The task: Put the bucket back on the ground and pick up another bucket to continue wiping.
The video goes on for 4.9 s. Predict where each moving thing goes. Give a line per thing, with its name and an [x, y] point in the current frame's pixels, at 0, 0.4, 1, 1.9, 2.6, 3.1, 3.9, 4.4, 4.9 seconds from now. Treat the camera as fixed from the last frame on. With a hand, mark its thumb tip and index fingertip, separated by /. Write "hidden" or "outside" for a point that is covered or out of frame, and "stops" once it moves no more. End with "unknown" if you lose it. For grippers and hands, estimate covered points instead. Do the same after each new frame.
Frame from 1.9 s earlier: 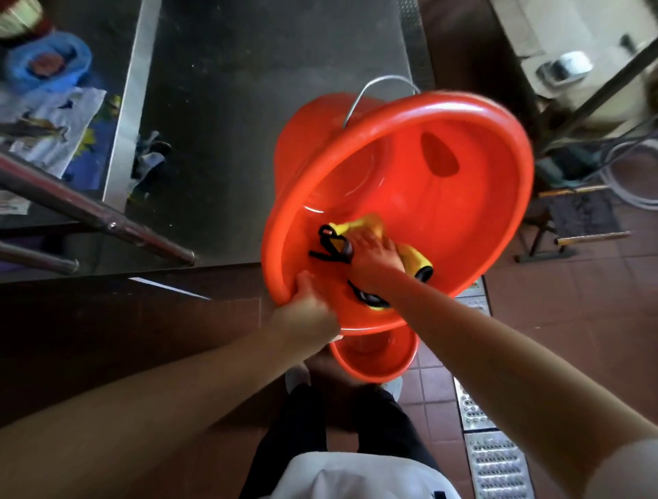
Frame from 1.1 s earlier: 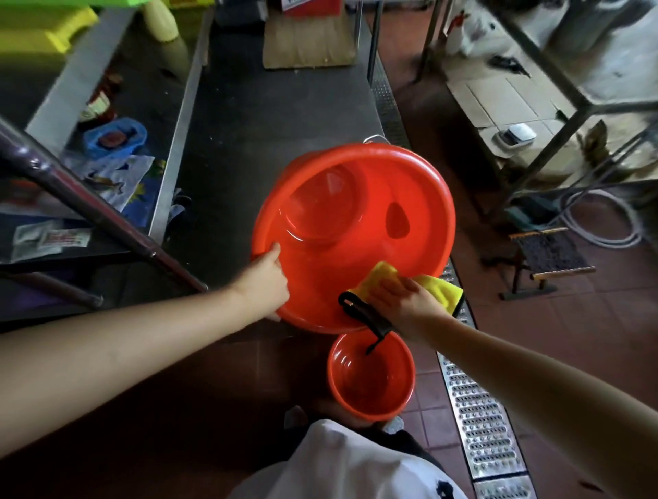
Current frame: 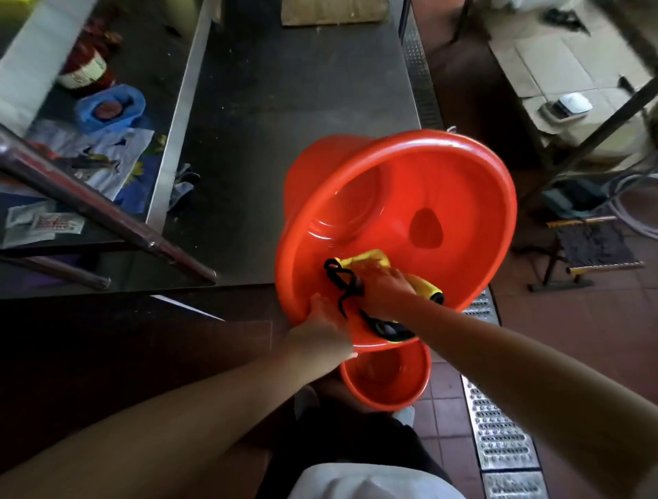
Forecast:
large red plastic bucket with wire handle: [394, 235] [393, 234] [397, 232] [390, 227] [396, 227] [383, 219] [378, 211] [392, 228] [400, 220]
yellow cloth with black trim: [382, 288] [371, 274] [368, 260] [390, 290] [388, 289] [412, 296] [400, 296] [397, 267] [379, 253]
left hand: [331, 349]/[316, 325] [333, 359]/[315, 322] [310, 352]/[309, 319] [313, 354]/[308, 321] [307, 333]/[300, 316] [308, 317]/[301, 277] [325, 334]/[317, 308] [344, 357]/[321, 313] [346, 358]/[321, 315]
right hand: [356, 295]/[350, 267] [347, 272]/[347, 259] [345, 260]/[348, 252] [364, 292]/[361, 268] [359, 297]/[354, 265] [394, 346]/[376, 293] [358, 299]/[352, 270] [379, 270]/[371, 259] [350, 260]/[353, 246]

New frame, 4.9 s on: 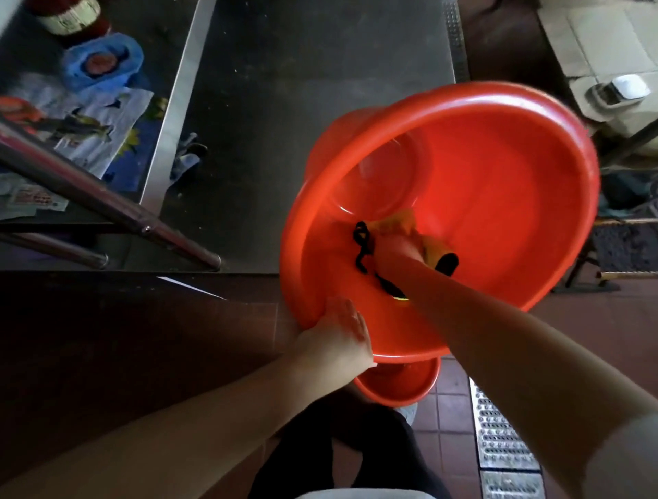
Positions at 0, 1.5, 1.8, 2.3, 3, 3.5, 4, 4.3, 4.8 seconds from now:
large red plastic bucket with wire handle: [436, 218] [430, 219] [405, 190] [357, 133] [375, 151] [369, 148] [364, 145] [367, 144] [369, 151]
yellow cloth with black trim: [403, 250] [393, 260] [393, 220] [341, 189] [383, 206] [349, 212] [365, 212] [347, 212] [350, 211]
left hand: [361, 371]/[335, 321] [348, 343]/[333, 320] [358, 325]/[328, 321] [363, 263]/[343, 229] [369, 264]/[362, 205] [294, 125]/[276, 77] [285, 141]/[281, 100] [281, 145]/[283, 104] [283, 150]/[285, 113]
right hand: [370, 256]/[374, 239] [364, 260]/[364, 265] [372, 219]/[356, 193] [379, 192]/[379, 161] [411, 173]/[416, 188] [343, 217]/[333, 174] [341, 237]/[340, 192] [309, 233]/[305, 201] [318, 220]/[320, 195]

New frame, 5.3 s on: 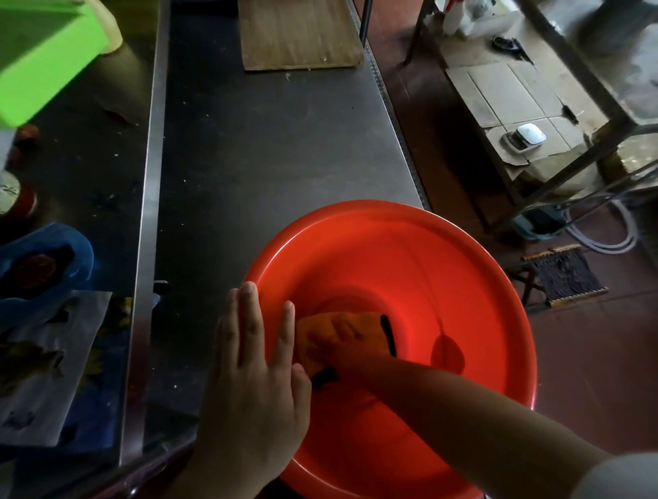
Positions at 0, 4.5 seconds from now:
large red plastic bucket with wire handle: [391, 348] [420, 389]
yellow cloth with black trim: [343, 343] [371, 322]
left hand: [293, 362]/[279, 304] [341, 419]/[339, 374]
right hand: [324, 374]/[311, 341] [367, 355]/[342, 325]

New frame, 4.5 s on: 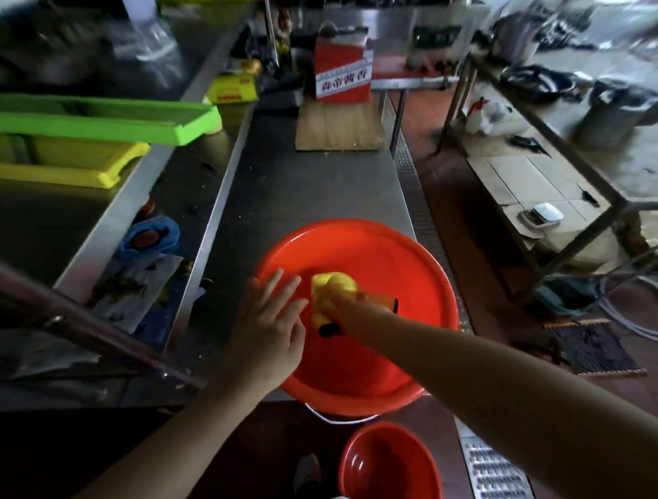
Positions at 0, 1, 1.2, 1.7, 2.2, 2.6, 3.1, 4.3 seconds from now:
large red plastic bucket with wire handle: [356, 317] [412, 351] [423, 366] [403, 370] [391, 366] [394, 365] [396, 362] [392, 359]
yellow cloth with black trim: [344, 299] [490, 335] [489, 335] [471, 338] [464, 340] [404, 347] [377, 341] [421, 295]
left hand: [299, 319]/[306, 303] [395, 309]/[382, 286] [365, 304]/[350, 286] [373, 361]/[350, 295] [337, 318]/[334, 282] [326, 303]/[330, 272] [315, 314]/[324, 282] [310, 323]/[318, 291]
right hand: [338, 322]/[324, 301] [491, 367]/[459, 328] [488, 366]/[449, 328] [473, 374]/[431, 327] [471, 370]/[421, 324] [353, 386]/[353, 336] [335, 381]/[323, 336] [394, 276]/[397, 257]

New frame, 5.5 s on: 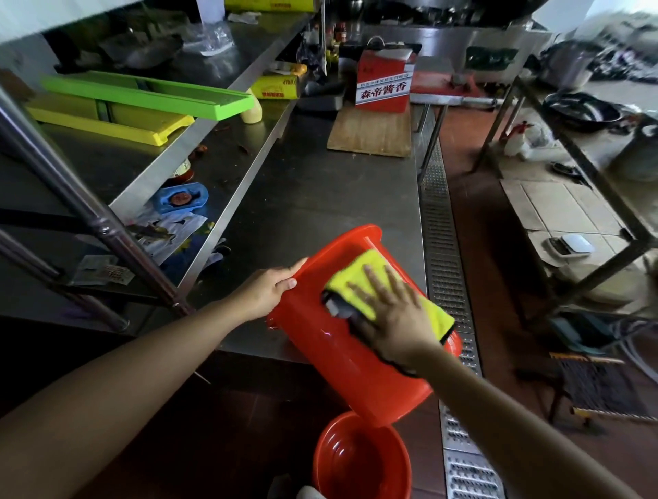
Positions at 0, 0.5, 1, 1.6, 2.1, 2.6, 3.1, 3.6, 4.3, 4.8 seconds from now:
large red plastic bucket with wire handle: [362, 324] [366, 316] [357, 321] [363, 319] [368, 314] [358, 319] [358, 322] [352, 324] [348, 317] [342, 323]
yellow cloth with black trim: [388, 303] [364, 348] [413, 337] [430, 346] [347, 313] [413, 372] [362, 307] [393, 341] [401, 346] [373, 320]
left hand: [294, 280]/[305, 257] [296, 277]/[307, 255] [301, 273]/[310, 250] [305, 273]/[313, 251] [302, 274]/[310, 255] [293, 285]/[303, 262] [285, 290]/[296, 271] [281, 297]/[290, 271] [290, 274]/[296, 249] [316, 246]/[323, 233]
right hand: [355, 319]/[354, 284] [332, 386]/[318, 347] [371, 359]/[375, 319] [401, 362]/[405, 325] [321, 337]/[308, 298] [380, 401]/[381, 359] [333, 328]/[330, 290] [357, 355]/[356, 318] [365, 355]/[373, 318] [335, 320]/[341, 287]

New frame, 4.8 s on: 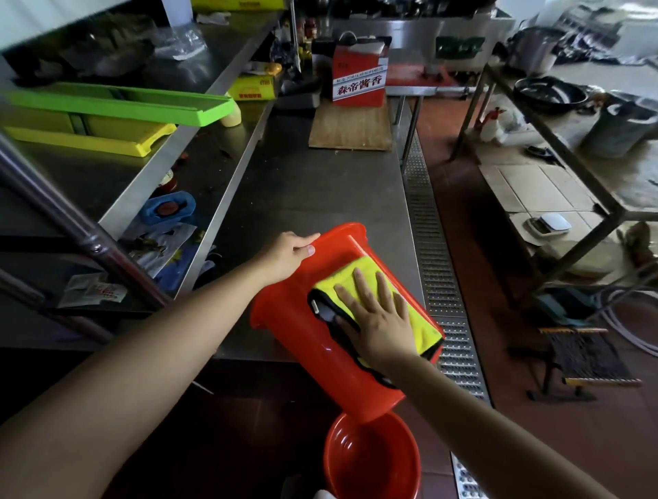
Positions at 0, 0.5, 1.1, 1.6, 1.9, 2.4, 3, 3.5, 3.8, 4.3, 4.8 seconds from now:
large red plastic bucket with wire handle: [344, 319] [331, 323] [328, 336] [317, 344] [315, 346] [314, 348] [355, 324] [344, 331] [339, 331] [346, 329] [342, 326]
yellow cloth with black trim: [375, 314] [386, 345] [333, 295] [357, 341] [329, 314] [367, 363] [355, 308] [378, 291] [374, 287] [400, 297] [407, 325]
left hand: [312, 245]/[318, 232] [286, 264]/[292, 248] [260, 290]/[260, 274] [243, 311]/[246, 290] [239, 316]/[243, 295] [299, 254]/[292, 243] [316, 249]/[317, 241] [298, 268]/[300, 265] [299, 269]/[303, 265] [302, 267]/[304, 266] [309, 262]/[310, 260]
right hand: [338, 317]/[341, 284] [354, 363]/[355, 326] [299, 298]/[302, 269] [321, 345]/[323, 309] [295, 317]/[299, 284] [332, 371]/[333, 334] [315, 322]/[319, 287] [356, 280]/[357, 258] [346, 277]/[353, 254] [385, 279]/[390, 262] [385, 314]/[389, 288]

